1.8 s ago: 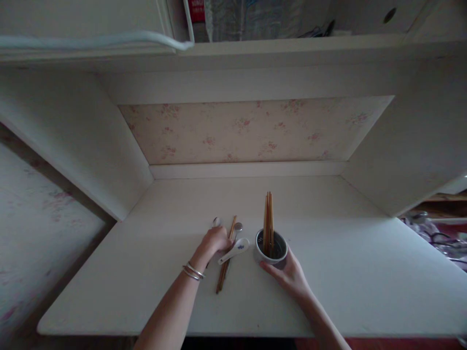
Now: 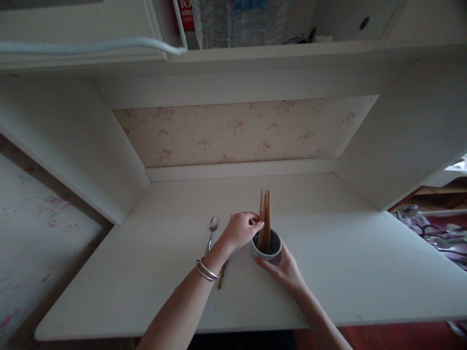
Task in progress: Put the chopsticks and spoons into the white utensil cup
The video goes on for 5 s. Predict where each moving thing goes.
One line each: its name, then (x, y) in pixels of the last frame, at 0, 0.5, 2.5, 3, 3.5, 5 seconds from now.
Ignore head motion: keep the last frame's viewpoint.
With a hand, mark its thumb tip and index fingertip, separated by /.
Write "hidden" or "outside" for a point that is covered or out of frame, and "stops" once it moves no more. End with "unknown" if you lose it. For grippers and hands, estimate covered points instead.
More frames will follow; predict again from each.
single wooden chopstick: (223, 270) (223, 270) (226, 254) (218, 246) (238, 212) (270, 223)
left hand: (264, 223)/(264, 224) (248, 230)/(253, 224) unknown
right hand: (259, 258)/(267, 233) (259, 258)/(268, 233) (222, 238)/(226, 231) (215, 233)/(220, 232) (238, 211)/(238, 215) (272, 221)/(270, 228)

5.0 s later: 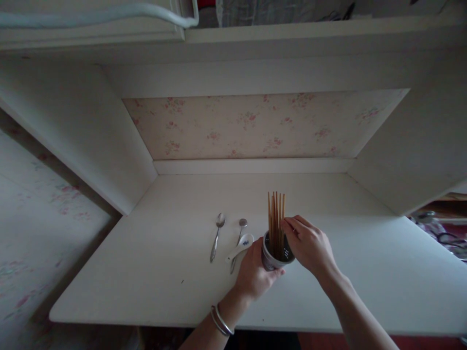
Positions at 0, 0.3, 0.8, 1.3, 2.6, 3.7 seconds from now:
oval metal spoon: (217, 236) (217, 236) (217, 236) (217, 236) (242, 217) (269, 230)
left hand: (284, 274)/(270, 237) (283, 274)/(271, 239) (285, 269)/(277, 238) (237, 252)/(239, 251) (248, 217)/(243, 215) (265, 242)/(267, 233)
right hand: (285, 222)/(281, 228) (284, 222)/(280, 226) (276, 258)/(285, 229) (267, 258)/(279, 235) stops

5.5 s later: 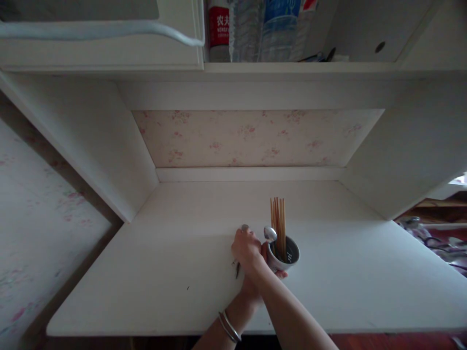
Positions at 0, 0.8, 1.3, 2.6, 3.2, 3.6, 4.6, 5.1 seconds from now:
long round metal spoon: (241, 251) (221, 240) (291, 223) stops
white ceramic soup spoon: (250, 247) (250, 247) (250, 247) (250, 247) (254, 246) (250, 249) (270, 221) (283, 230)
left hand: (283, 276)/(274, 246) (286, 276)/(272, 243) (285, 271)/(274, 243) (287, 265)/(278, 240) (248, 257)/(251, 257) (241, 257)/(241, 260) (272, 228)/(270, 234) (276, 236)/(277, 238)
right hand: (242, 238)/(239, 236) (224, 229)/(222, 228) (295, 221)/(309, 228) (277, 262)/(283, 235) (269, 254)/(277, 236) unknown

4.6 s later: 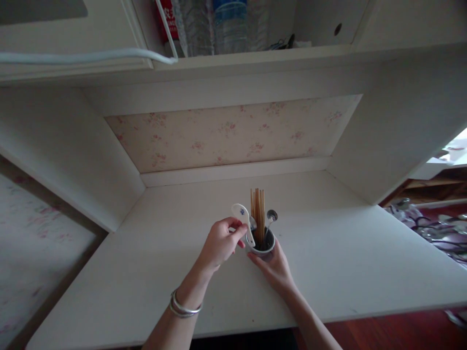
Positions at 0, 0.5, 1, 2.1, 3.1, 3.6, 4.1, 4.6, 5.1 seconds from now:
white perforated utensil cup: (261, 246) (265, 246) hidden (259, 246) (299, 205) (302, 209) (300, 210) stops
white ceramic soup spoon: (244, 220) (263, 226) (263, 232) (303, 203) stops
left hand: (249, 226)/(247, 232) (257, 233)/(259, 234) (255, 237)/(256, 242) (218, 268)/(212, 288) (220, 269)/(223, 272) stops

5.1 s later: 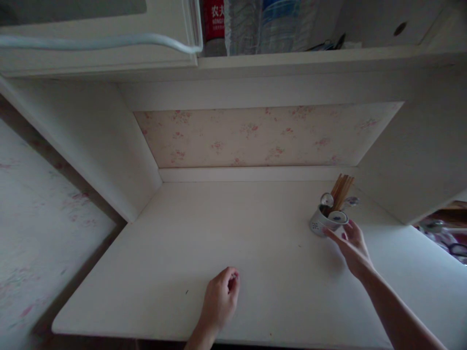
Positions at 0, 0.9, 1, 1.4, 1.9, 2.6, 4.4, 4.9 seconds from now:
white perforated utensil cup: (325, 223) (325, 223) (325, 223) (325, 223) (325, 223) (325, 223) (296, 239) (248, 293)
oval metal spoon: (327, 201) (327, 201) (327, 201) (327, 201) (327, 201) (327, 201) (327, 201) (227, 250)
long round metal spoon: (350, 202) (350, 202) (350, 202) (350, 202) (350, 202) (350, 202) (350, 202) (233, 239)
bunch of wooden chopsticks: (340, 193) (340, 193) (340, 193) (340, 193) (340, 193) (340, 193) (340, 193) (221, 241)
left hand: (237, 277)/(240, 280) (233, 285)/(244, 290) (234, 284)/(245, 289) (234, 285)/(245, 289) (234, 284)/(245, 288) (235, 283)/(245, 285) (239, 279)/(243, 279) (225, 254)/(233, 238)

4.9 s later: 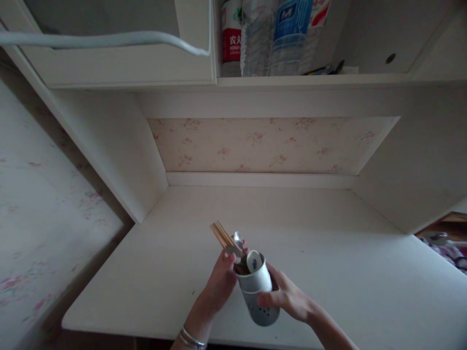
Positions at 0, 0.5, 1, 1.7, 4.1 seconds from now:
white perforated utensil cup: (257, 290) (253, 298) (247, 306) (250, 307) (249, 290)
white ceramic soup spoon: (254, 262) (240, 267) (228, 271) (211, 245) (193, 218)
bunch of wooden chopsticks: (228, 243) (218, 255) (216, 258) (200, 242) (181, 219)
left hand: (234, 254)/(240, 240) (228, 245)/(227, 246) (220, 240)/(222, 241) (202, 219)/(200, 222) (182, 203)/(184, 206)
right hand: (261, 300)/(248, 271) (255, 285)/(244, 289) (248, 300)/(240, 297) (251, 303)/(238, 295) (256, 291)/(241, 282)

